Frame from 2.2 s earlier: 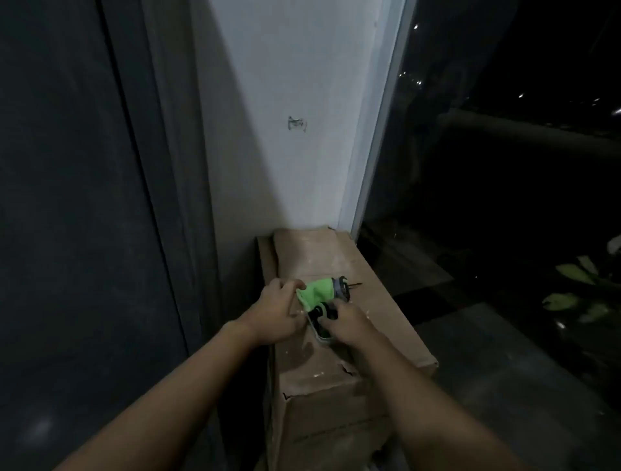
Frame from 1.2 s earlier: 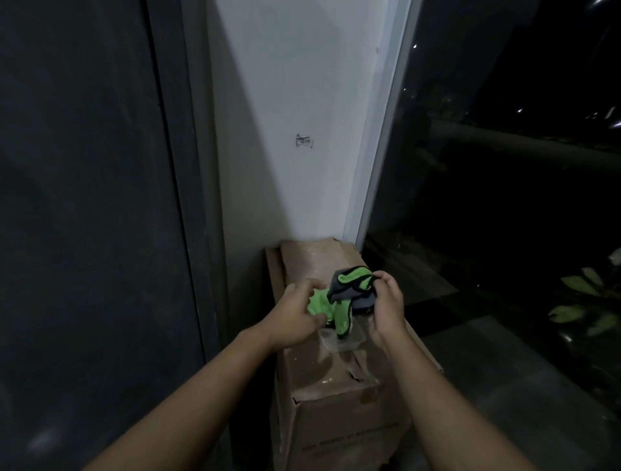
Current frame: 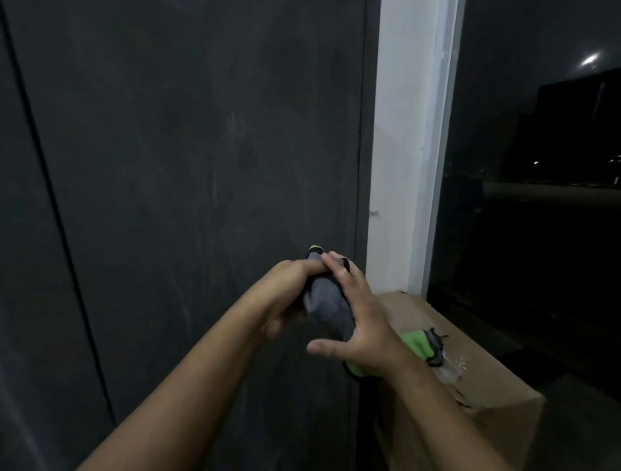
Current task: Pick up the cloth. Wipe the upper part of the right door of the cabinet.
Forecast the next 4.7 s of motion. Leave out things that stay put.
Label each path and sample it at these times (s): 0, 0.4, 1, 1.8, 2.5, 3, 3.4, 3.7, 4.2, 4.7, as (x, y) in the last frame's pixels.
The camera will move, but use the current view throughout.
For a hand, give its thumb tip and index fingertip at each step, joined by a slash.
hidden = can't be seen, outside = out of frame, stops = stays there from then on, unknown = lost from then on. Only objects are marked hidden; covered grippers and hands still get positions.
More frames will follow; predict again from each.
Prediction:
green and grey microfiber cloth: (332, 309) (310, 271) (309, 32) (292, 16) (254, 49) outside outside outside (81, 12) outside
left hand: (334, 264)/(339, 275) (284, 213)/(290, 242) (224, 94)/(233, 35) (206, 87)/(202, 59) (189, 85)/(197, 60) (75, 47)/outside (32, 60)/outside (43, 65)/outside (30, 62)/outside (57, 69)/outside
right hand: (304, 340)/(320, 257) (299, 252)/(301, 214) (310, 22)/outside (277, 5)/outside (233, 53)/(210, 28) outside outside outside outside outside

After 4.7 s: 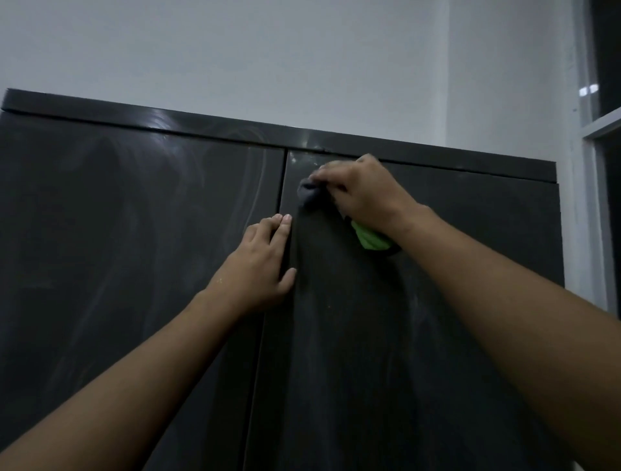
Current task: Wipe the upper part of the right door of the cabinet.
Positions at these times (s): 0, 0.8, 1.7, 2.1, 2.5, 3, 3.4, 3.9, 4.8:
green and grey microfiber cloth: (344, 204) (348, 284) (324, 334) (322, 350) (349, 354) (373, 335) (396, 302) (404, 318) (393, 240)
left hand: (301, 265)/(286, 206) (296, 265)/(286, 208) (265, 267)/(283, 215) (264, 266)/(285, 216) (260, 266)/(286, 214) (260, 268)/(286, 214) (261, 266)/(284, 214) (269, 272)/(287, 219) (402, 262)/(398, 223)
right hand: (327, 181)/(308, 179) (320, 266)/(300, 267) (304, 323)/(284, 317) (306, 341)/(283, 335) (329, 339)/(307, 336) (357, 317)/(338, 309) (386, 276)/(372, 263) (386, 291)/(369, 278) (485, 287)/(456, 259)

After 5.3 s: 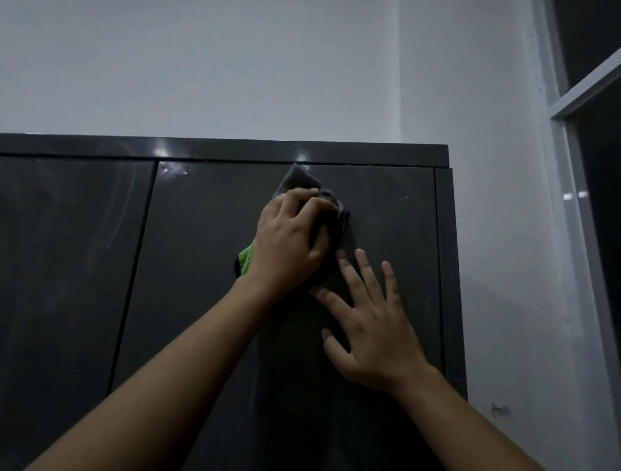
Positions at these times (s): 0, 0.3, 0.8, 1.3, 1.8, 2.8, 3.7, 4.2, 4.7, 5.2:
green and grey microfiber cloth: (301, 216) (299, 200) (401, 179) (393, 173) (434, 233) (435, 297) (445, 331) (415, 374) (390, 328) (342, 362)
left hand: (327, 225)/(327, 205) (320, 202)/(301, 169) (430, 190)/(429, 158) (414, 181)/(419, 150) (456, 239)/(468, 213) (334, 246)/(359, 231) (336, 252)/(361, 236) (335, 255)/(360, 237) (279, 253)/(302, 235) (238, 267)/(261, 255)
right hand: (321, 334)/(312, 285) (360, 329)/(340, 289) (373, 356)/(363, 310) (378, 360)/(362, 307) (447, 319)/(432, 283) (423, 301)/(412, 273) (439, 326)/(423, 298) (404, 377)/(394, 332) (377, 317)/(380, 276) (323, 342)/(308, 319)

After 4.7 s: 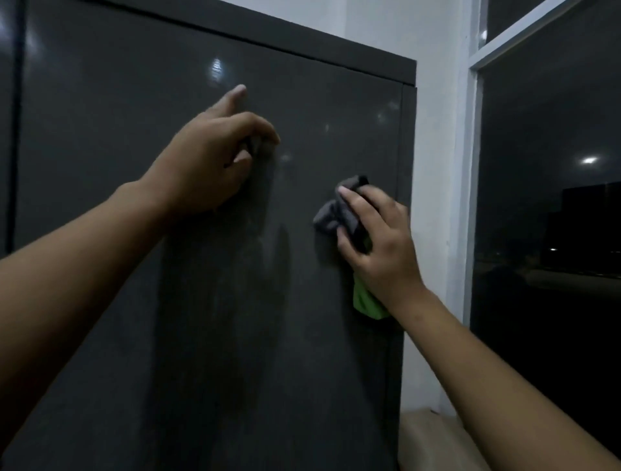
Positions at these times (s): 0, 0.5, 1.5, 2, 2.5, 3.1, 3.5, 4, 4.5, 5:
green and grey microfiber cloth: (355, 239) (309, 271) (250, 325) (170, 379) (127, 372) (87, 399) (108, 410) (77, 409) (121, 435) (223, 447)
left hand: (241, 157)/(270, 137) (188, 170)/(215, 159) (131, 201)/(160, 169) (85, 237)/(118, 218) (37, 255)/(58, 210) (34, 254)/(73, 235) (29, 259)/(76, 245) (23, 257)/(68, 235) (40, 269)/(78, 245) (47, 284)/(85, 252)
right hand: (342, 229)/(349, 189) (289, 254)/(274, 232) (216, 316)/(198, 301) (128, 372)/(103, 354) (77, 361)/(55, 345) (40, 389)/(9, 371) (89, 383)/(69, 359) (40, 400)/(3, 374) (83, 414)/(63, 391) (215, 422)/(190, 389)

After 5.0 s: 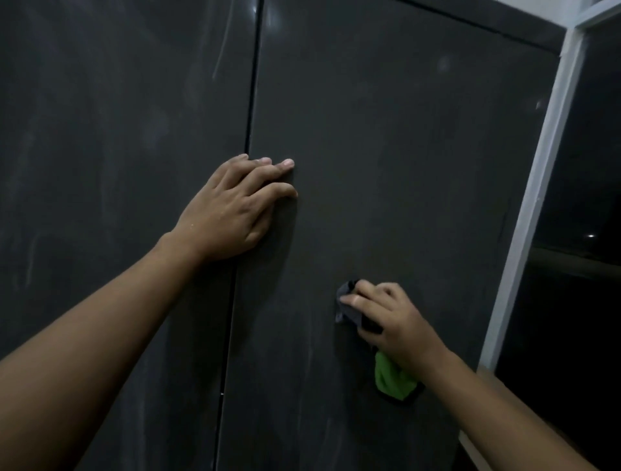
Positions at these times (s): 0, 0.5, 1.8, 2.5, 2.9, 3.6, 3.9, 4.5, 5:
green and grey microfiber cloth: (373, 338) (396, 332) (492, 347) (473, 297) (455, 346) (408, 331) (350, 366) (317, 382) (283, 355)
left hand: (271, 207)/(286, 187) (334, 237)/(352, 213) (414, 236)/(434, 203) (413, 238)/(432, 205) (411, 237)/(432, 206) (316, 253)/(339, 228) (309, 250)/(336, 230) (298, 242)/(312, 238) (296, 241)/(310, 239)
right hand: (359, 323)/(346, 297) (377, 314)/(363, 295) (462, 328)/(453, 317) (466, 277)/(463, 253) (425, 331)/(414, 321) (393, 312)/(383, 292) (321, 362)/(308, 352) (292, 370)/(270, 364) (266, 326)/(249, 306)

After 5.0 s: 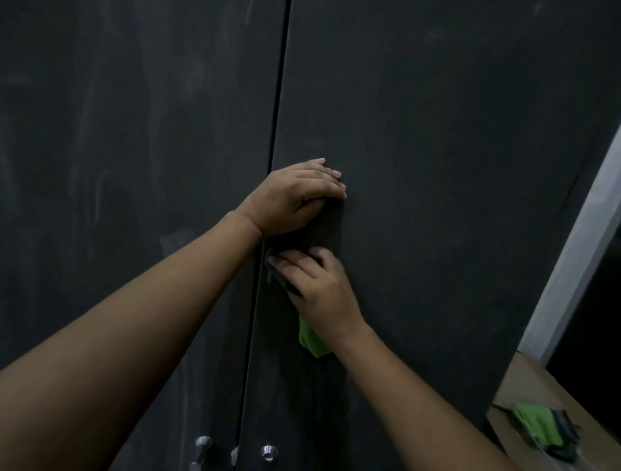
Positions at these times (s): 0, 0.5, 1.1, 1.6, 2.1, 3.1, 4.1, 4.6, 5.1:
green and grey microfiber cloth: (304, 303) (310, 312) (382, 348) (430, 349) (514, 330) (510, 359) (457, 397) (374, 400) (333, 405)
left hand: (322, 194)/(337, 193) (316, 203)/(328, 203) (316, 230)/(335, 206) (317, 237)/(334, 204) (408, 283)/(429, 259) (413, 270)/(426, 252) (392, 278)/(409, 259) (325, 253)/(349, 228) (317, 257)/(338, 233)
right hand: (289, 275)/(275, 255) (298, 289)/(284, 272) (375, 324)/(362, 308) (433, 335)/(435, 309) (508, 306)/(507, 276) (502, 337)/(496, 315) (424, 374)/(415, 365) (347, 388)/(333, 380) (303, 379)/(289, 376)

